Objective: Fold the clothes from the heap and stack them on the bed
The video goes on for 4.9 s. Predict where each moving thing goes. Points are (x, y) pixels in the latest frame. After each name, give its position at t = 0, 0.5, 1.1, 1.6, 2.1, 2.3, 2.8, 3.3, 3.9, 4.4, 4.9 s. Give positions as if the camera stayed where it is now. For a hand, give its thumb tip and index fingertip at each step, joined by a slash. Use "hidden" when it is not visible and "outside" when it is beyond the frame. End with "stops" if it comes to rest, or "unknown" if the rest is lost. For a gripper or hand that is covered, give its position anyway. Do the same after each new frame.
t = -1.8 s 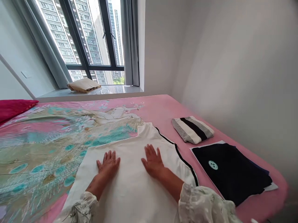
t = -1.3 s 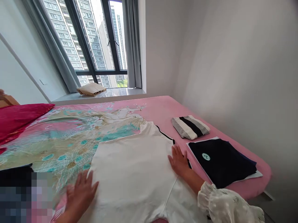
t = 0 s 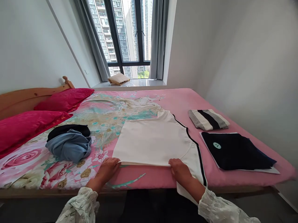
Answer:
white T-shirt with black stripes: (155, 141) (153, 146) (150, 147) (150, 147) (150, 147) (150, 147) (150, 147) (150, 147) (150, 147) (150, 147) (147, 141)
left hand: (120, 163)/(121, 164) (108, 180)/(107, 182) (166, 154)/(162, 144) (125, 156)/(121, 149) (120, 143)/(120, 138) (147, 141)/(148, 134) (146, 139)/(148, 133) (145, 135)/(146, 130) (134, 124)/(133, 121) (139, 126)/(139, 122) (129, 121)/(129, 121)
right hand: (175, 167)/(170, 166) (180, 183)/(175, 180) (168, 143)/(170, 138) (166, 143)/(168, 137) (172, 136)/(174, 131) (152, 137)/(151, 132) (153, 136)/(151, 131) (151, 134)/(150, 129) (154, 123)/(154, 119) (149, 125)/(147, 122) (156, 120)/(154, 118)

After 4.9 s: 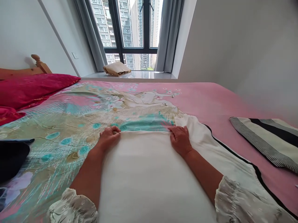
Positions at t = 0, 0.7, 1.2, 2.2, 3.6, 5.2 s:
left hand: (119, 134)/(119, 133) (126, 132)/(126, 130) (140, 140)/(144, 133) (135, 139)/(133, 130) (137, 143)/(132, 132) (119, 194)/(118, 169)
right hand: (173, 134)/(168, 129) (169, 137)/(163, 133) (161, 146)/(154, 136) (159, 142)/(158, 133) (182, 146)/(181, 135) (246, 201)/(245, 177)

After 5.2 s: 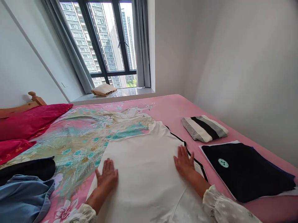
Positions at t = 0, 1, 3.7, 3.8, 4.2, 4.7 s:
left hand: (118, 167)/(116, 158) (110, 202)/(103, 189) unknown
right hand: (174, 157)/(176, 148) (191, 177)/(193, 165) (190, 168)/(189, 158) (180, 168)/(179, 157) (172, 158)/(171, 150) (151, 158)/(150, 150)

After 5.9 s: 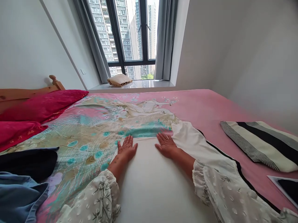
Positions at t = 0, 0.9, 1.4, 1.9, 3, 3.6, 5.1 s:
white T-shirt with black stripes: (156, 186) (156, 186) (156, 186) (156, 186) (180, 206) (176, 201) (169, 173)
left hand: (136, 143)/(133, 137) (150, 183)/(148, 167) outside/(157, 195) outside unknown
right hand: (156, 144)/(157, 135) (184, 184)/(181, 166) outside/(187, 198) outside unknown

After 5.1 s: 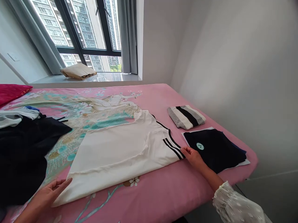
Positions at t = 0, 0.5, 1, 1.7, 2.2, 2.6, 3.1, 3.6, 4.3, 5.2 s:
white T-shirt with black stripes: (128, 149) (129, 147) (128, 151) (126, 151) (126, 151) (126, 151) (126, 151) (126, 151) (126, 147) (137, 144)
right hand: (181, 148)/(181, 151) (179, 155)/(182, 156) unknown

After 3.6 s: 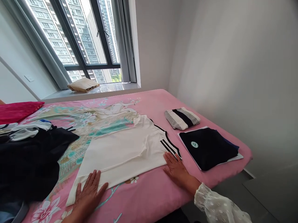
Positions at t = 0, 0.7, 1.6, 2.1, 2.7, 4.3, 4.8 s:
white T-shirt with black stripes: (127, 152) (127, 148) (135, 144) (136, 146) (134, 142) (116, 173) (116, 173)
left hand: (105, 180)/(101, 170) (143, 140)/(146, 139) (142, 139)/(141, 139) (138, 139)/(138, 139) (147, 147)/(149, 142) outside outside
right hand: (163, 166)/(162, 155) (159, 164)/(155, 157) (157, 133)/(154, 132) (159, 134)/(160, 134) (154, 135)/(152, 134) unknown

